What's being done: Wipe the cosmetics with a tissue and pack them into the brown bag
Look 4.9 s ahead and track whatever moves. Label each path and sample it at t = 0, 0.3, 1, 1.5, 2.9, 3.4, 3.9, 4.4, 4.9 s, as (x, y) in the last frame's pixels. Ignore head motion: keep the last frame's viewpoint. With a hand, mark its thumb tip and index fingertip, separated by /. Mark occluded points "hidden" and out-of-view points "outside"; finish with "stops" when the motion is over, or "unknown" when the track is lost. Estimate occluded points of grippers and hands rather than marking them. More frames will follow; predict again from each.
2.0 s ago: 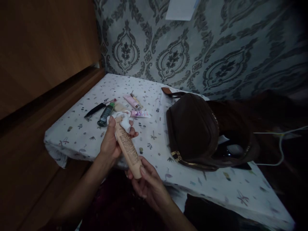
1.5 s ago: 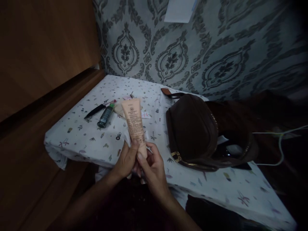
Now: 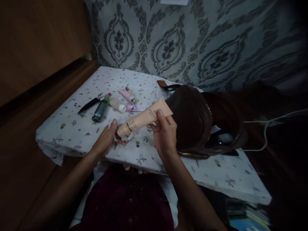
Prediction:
large peach cosmetic tube: (143, 119) (145, 130) outside (284, 83) (201, 98) (201, 99) (205, 96) (204, 96) (200, 98)
white tissue: (125, 136) (141, 132) (201, 119) (201, 130) (199, 135) stops
brown cosmetic bag: (205, 123) (205, 123) (205, 123) (209, 131) (209, 130) (209, 131) (211, 131) (215, 132) (215, 131)
right hand: (156, 111)/(153, 114) (151, 132)/(152, 122) unknown

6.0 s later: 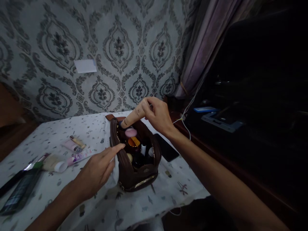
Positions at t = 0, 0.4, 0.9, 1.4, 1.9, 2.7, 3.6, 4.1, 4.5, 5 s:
large peach cosmetic tube: (134, 116) (139, 115) (135, 104) (127, 109) (137, 123) (137, 133) (134, 134) (133, 132) (131, 125) (133, 133)
white tissue: (116, 168) (113, 169) (124, 118) (120, 120) (114, 126) (121, 129) (115, 127) (103, 146) (98, 150) (71, 144)
left hand: (111, 158)/(125, 146) (110, 152)/(121, 142) (134, 118)/(132, 112) (133, 102)/(129, 111) (121, 112)/(117, 117) (127, 118)/(125, 121) (121, 115)/(120, 118) (116, 132)/(116, 135) (111, 134)/(113, 133) (82, 123)/(84, 121)
right hand: (143, 102)/(143, 109) (147, 107)/(147, 113) (136, 90)/(136, 99) (126, 123)/(126, 110) (134, 127)/(134, 116) (128, 132)/(129, 122) (128, 131)/(128, 122) (138, 131)/(137, 133) (131, 142)/(127, 142) (131, 138)/(123, 139)

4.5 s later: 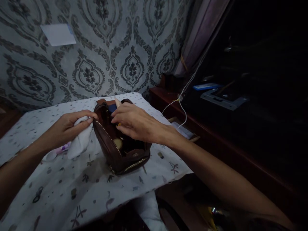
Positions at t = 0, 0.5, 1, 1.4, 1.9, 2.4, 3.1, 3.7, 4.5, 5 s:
large peach cosmetic tube: (120, 108) (123, 116) stops
white tissue: (80, 138) (45, 133) (42, 156) (41, 169) (48, 162) (40, 152) (26, 206) (24, 194) (39, 185) (39, 174)
pink tube with silver cap: (52, 135) (52, 135) (52, 135) (52, 135) (59, 137) (29, 129) (35, 168) (32, 165) stops
brown cosmetic bag: (122, 139) (124, 133) stops
left hand: (93, 119)/(99, 118) (53, 108)/(59, 105) unknown
right hand: (118, 126)/(113, 127) (111, 121)/(102, 123) (65, 214)/(63, 221) (50, 180)/(49, 176) (52, 179)/(55, 177) (53, 171)/(57, 168) (57, 167)/(68, 152) (54, 174)/(58, 168) (44, 171)/(50, 163) (32, 188)/(41, 170)

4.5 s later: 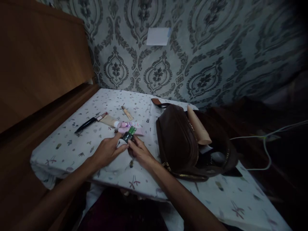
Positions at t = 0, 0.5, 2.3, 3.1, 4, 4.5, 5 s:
white tissue: (118, 145) (121, 138) (123, 149) (114, 136) (123, 142) (118, 148) (130, 141)
dark green bottle: (127, 137) (119, 153) (116, 157) (117, 155) (119, 152) (124, 147) (125, 146)
left hand: (127, 144)/(125, 140) (119, 123)/(118, 119) (131, 138)/(130, 140) (121, 136)/(119, 142) (127, 140)/(125, 139) (120, 157)/(119, 152) (132, 147)/(130, 152)
right hand: (128, 138)/(124, 133) (125, 147)/(120, 135) (132, 143)/(129, 139) (132, 143)/(129, 139) (133, 139)/(133, 138) stops

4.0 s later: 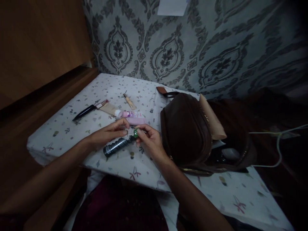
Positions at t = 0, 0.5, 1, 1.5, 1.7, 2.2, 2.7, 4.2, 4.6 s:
white tissue: (124, 133) (119, 139) (133, 133) (115, 140) (121, 136) (120, 135) (114, 135) (117, 133) (119, 126)
dark green bottle: (120, 144) (125, 139) (127, 137) (123, 137) (126, 135) (125, 133) (132, 130) (130, 137) (131, 135)
left hand: (129, 132)/(126, 130) (120, 149)/(119, 144) (134, 139)/(131, 144) (115, 145)/(111, 151) (123, 142)/(121, 144) (116, 141)/(120, 141) (120, 141)/(116, 136) (121, 133)/(124, 122) (122, 122)/(120, 123)
right hand: (136, 130)/(135, 129) (138, 127)/(136, 128) (136, 129)/(135, 128) (136, 130)/(136, 126) (136, 131)/(134, 125) (135, 128)/(138, 131) (130, 137)/(132, 129) (129, 145)/(125, 136) (128, 141)/(130, 126)

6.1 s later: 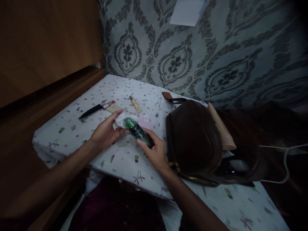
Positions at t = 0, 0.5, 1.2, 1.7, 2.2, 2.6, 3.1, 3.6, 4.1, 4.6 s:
white tissue: (122, 120) (124, 121) (126, 130) (126, 137) (125, 131) (135, 135) (130, 131) (134, 136) (132, 141) (112, 141)
dark green bottle: (140, 133) (141, 131) (141, 135) (135, 139) (135, 138) (139, 143) (133, 141) (138, 133) (135, 138) (131, 138)
left hand: (120, 112)/(124, 111) (124, 124)/(120, 117) (130, 131)/(130, 120) (130, 126)/(128, 130) (127, 111)/(128, 124) (131, 114)/(140, 119) (123, 104)/(132, 119) (147, 135)/(143, 122) (136, 145)/(138, 134) (121, 149)/(124, 135)
right hand: (136, 139)/(138, 130) (140, 136)/(140, 130) (140, 139)/(136, 134) (133, 145)/(135, 133) (134, 145)/(135, 133) (144, 139)/(135, 144) (135, 148)/(131, 140) (139, 143)/(134, 135) (141, 135)/(139, 132) (145, 134)/(142, 134)

